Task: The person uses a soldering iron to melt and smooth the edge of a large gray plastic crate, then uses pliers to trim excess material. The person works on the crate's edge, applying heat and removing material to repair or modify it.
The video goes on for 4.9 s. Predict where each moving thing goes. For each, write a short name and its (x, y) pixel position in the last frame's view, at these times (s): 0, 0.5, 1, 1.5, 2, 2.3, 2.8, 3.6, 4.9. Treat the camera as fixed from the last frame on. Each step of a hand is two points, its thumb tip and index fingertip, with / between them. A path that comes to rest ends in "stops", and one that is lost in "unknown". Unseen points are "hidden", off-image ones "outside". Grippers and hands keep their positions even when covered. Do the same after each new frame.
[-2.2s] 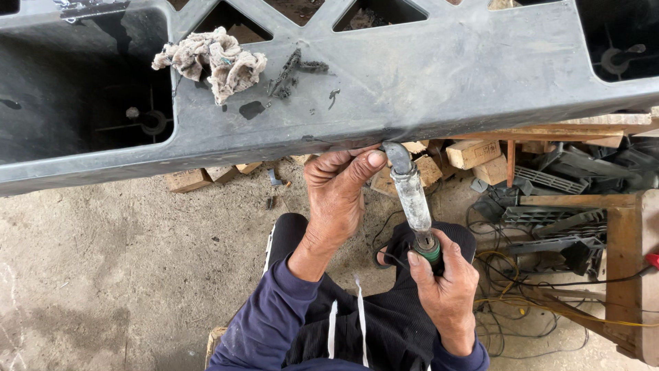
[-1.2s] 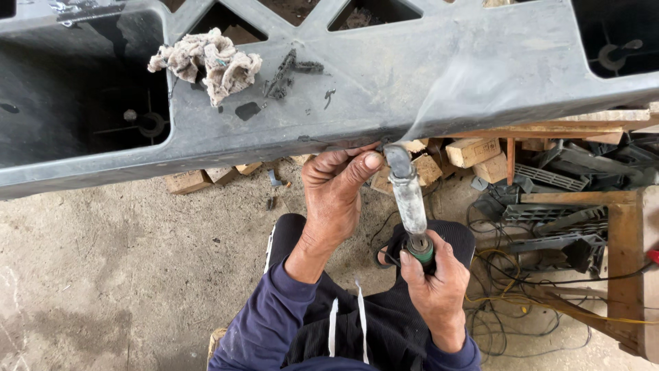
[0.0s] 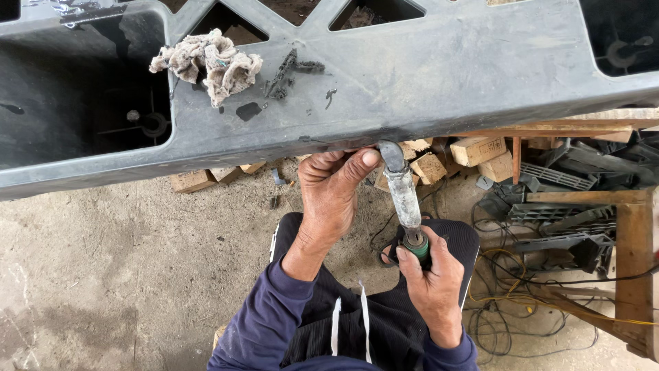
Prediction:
green-handled soldering iron: (408, 212) (418, 212) (409, 210) (418, 221) (422, 223) (423, 217) (424, 216) (426, 218) (423, 289)
left hand: (369, 161)/(364, 143) (378, 164)/(377, 144) (375, 163)/(376, 146) (372, 163)/(373, 146) (373, 161)/(373, 149) (371, 162)/(372, 149) (373, 164)/(371, 148) (367, 169)/(366, 155) (406, 124)/(406, 97)
right hand: (402, 249)/(412, 229) (406, 248)/(414, 230) (400, 247)/(410, 224) (410, 257)/(422, 236) (410, 254)/(441, 235) (411, 247)/(446, 231) (414, 245)/(451, 230) (417, 243)/(453, 231) (413, 331)/(430, 302)

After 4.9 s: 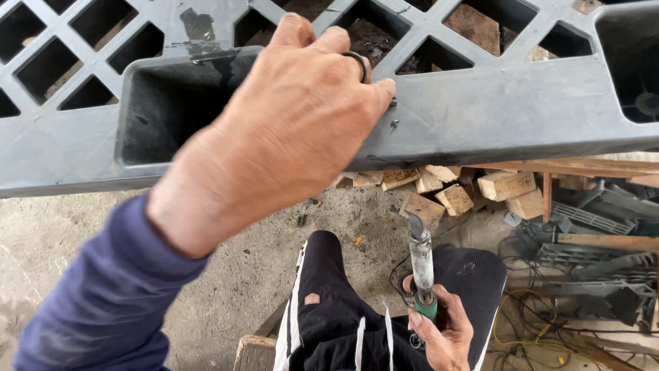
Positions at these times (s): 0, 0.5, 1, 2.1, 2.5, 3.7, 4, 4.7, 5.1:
green-handled soldering iron: (422, 276) (419, 268) (450, 269) (588, 314) (519, 280) (464, 272) (452, 271) (419, 217) (414, 215)
left hand: (361, 106)/(362, 87) (389, 84)/(389, 76) outside outside (404, 161)/(406, 144) (405, 137)/(387, 110) (401, 112)/(398, 106) (370, 113)/(357, 82) (339, 111)/(354, 89)
right hand: (414, 316)/(429, 288) (409, 306)/(424, 277) (428, 305)/(443, 282) (549, 334)/(563, 315) (481, 312)/(495, 283) (433, 306)/(445, 279) (425, 306)/(437, 278) (410, 257)/(418, 230) (410, 254)/(415, 225)

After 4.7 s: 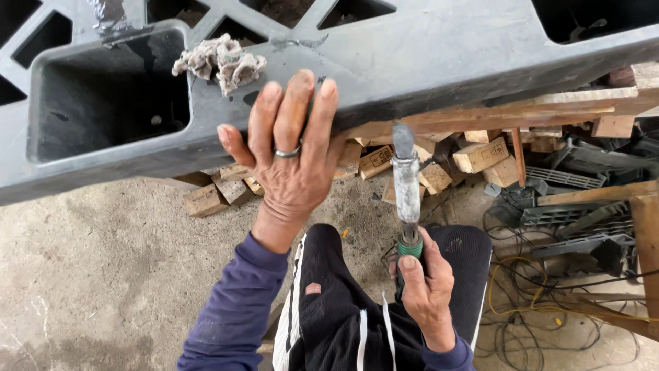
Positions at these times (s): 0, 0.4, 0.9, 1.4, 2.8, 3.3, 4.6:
green-handled soldering iron: (409, 213) (404, 213) (392, 212) (389, 212) (387, 225) (388, 217) (398, 247)
left hand: (345, 118)/(327, 90) (314, 121)/(325, 97) (317, 121)/(333, 97) (319, 122)/(332, 100) (312, 130)/(335, 102) stops
right hand: (406, 254)/(410, 227) (405, 252)/(406, 222) (395, 250)/(395, 221) (388, 244)/(395, 219) (389, 259)/(388, 233) (386, 251)/(392, 227) (418, 276)/(386, 291)

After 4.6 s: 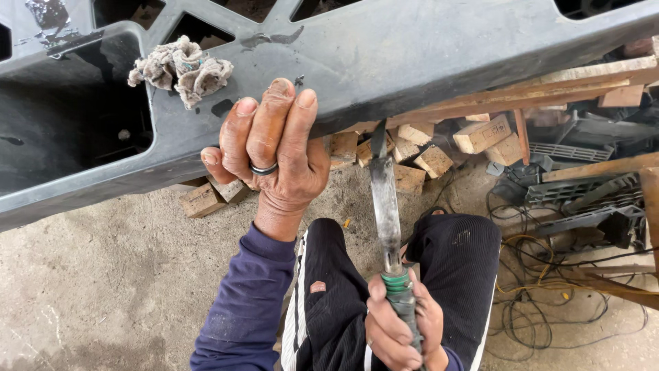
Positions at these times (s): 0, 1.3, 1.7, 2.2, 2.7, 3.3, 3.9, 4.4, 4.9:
green-handled soldering iron: (390, 245) (391, 260) (392, 209) (390, 203) (387, 201) (382, 204) (383, 205) (386, 204) (380, 207)
left hand: (289, 121)/(311, 92) (287, 120)/(303, 89) (304, 115)/(306, 90) (334, 116)/(309, 94) (339, 118)/(313, 93) (322, 108)/(314, 97) (324, 108)/(313, 96) (322, 106)/(311, 95) (335, 111)/(311, 99)
right hand: (412, 274)/(378, 294) (415, 289)/(374, 309) (387, 244)/(391, 222) (383, 235)/(391, 212) (381, 236)/(391, 213) (376, 237)/(388, 216) (376, 238)/(389, 217) (378, 241)/(390, 218) (375, 242)/(385, 221)

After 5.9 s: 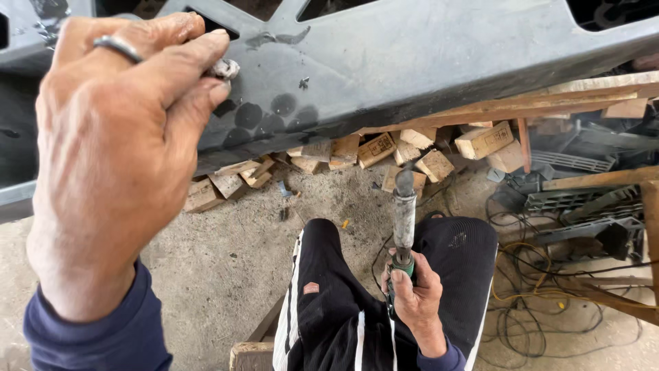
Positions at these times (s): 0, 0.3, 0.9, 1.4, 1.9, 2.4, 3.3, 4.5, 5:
green-handled soldering iron: (404, 241) (404, 240) (413, 247) (426, 247) (452, 269) (465, 281) (494, 262) outside outside
large gray plastic pallet crate: (306, 60) (306, 60) (306, 60) (306, 60) (370, 87) (365, 77) (333, 118) hidden hidden
crumpled gray rag: (221, 70) (221, 73) (353, 180) (399, 173) (490, 144) (492, 129) (458, 198) hidden hidden
left hand: (197, 83)/(195, 48) (221, 66)/(233, 42) (358, 178)/(368, 175) (387, 166)/(404, 151) (466, 126)/(511, 99) (452, 120)/(494, 95) (430, 167)/(476, 165) outside outside
right hand: (395, 268)/(392, 251) (396, 270)/(394, 253) (410, 277)/(405, 261) (431, 280)/(419, 267) (456, 291)/(450, 281) (467, 300)/(464, 289) (489, 283)/(481, 278) outside outside

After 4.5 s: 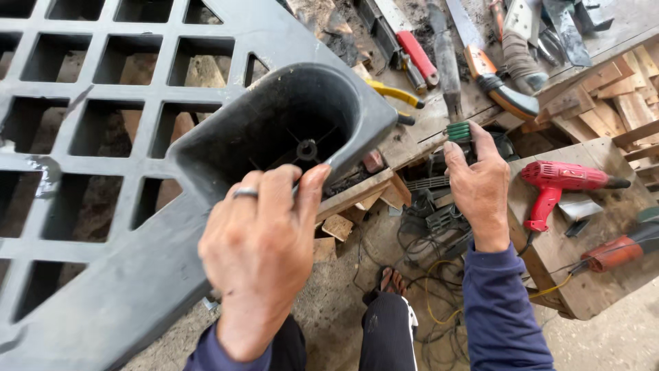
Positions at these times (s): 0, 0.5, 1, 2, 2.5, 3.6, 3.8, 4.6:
green-handled soldering iron: (453, 103) outside outside outside stops
large gray plastic pallet crate: (134, 155) outside outside outside outside outside outside outside
left hand: (323, 170)/(294, 188) (262, 134)/(236, 157) outside outside outside outside outside outside
right hand: (449, 141)/(465, 120) outside outside outside outside outside outside outside

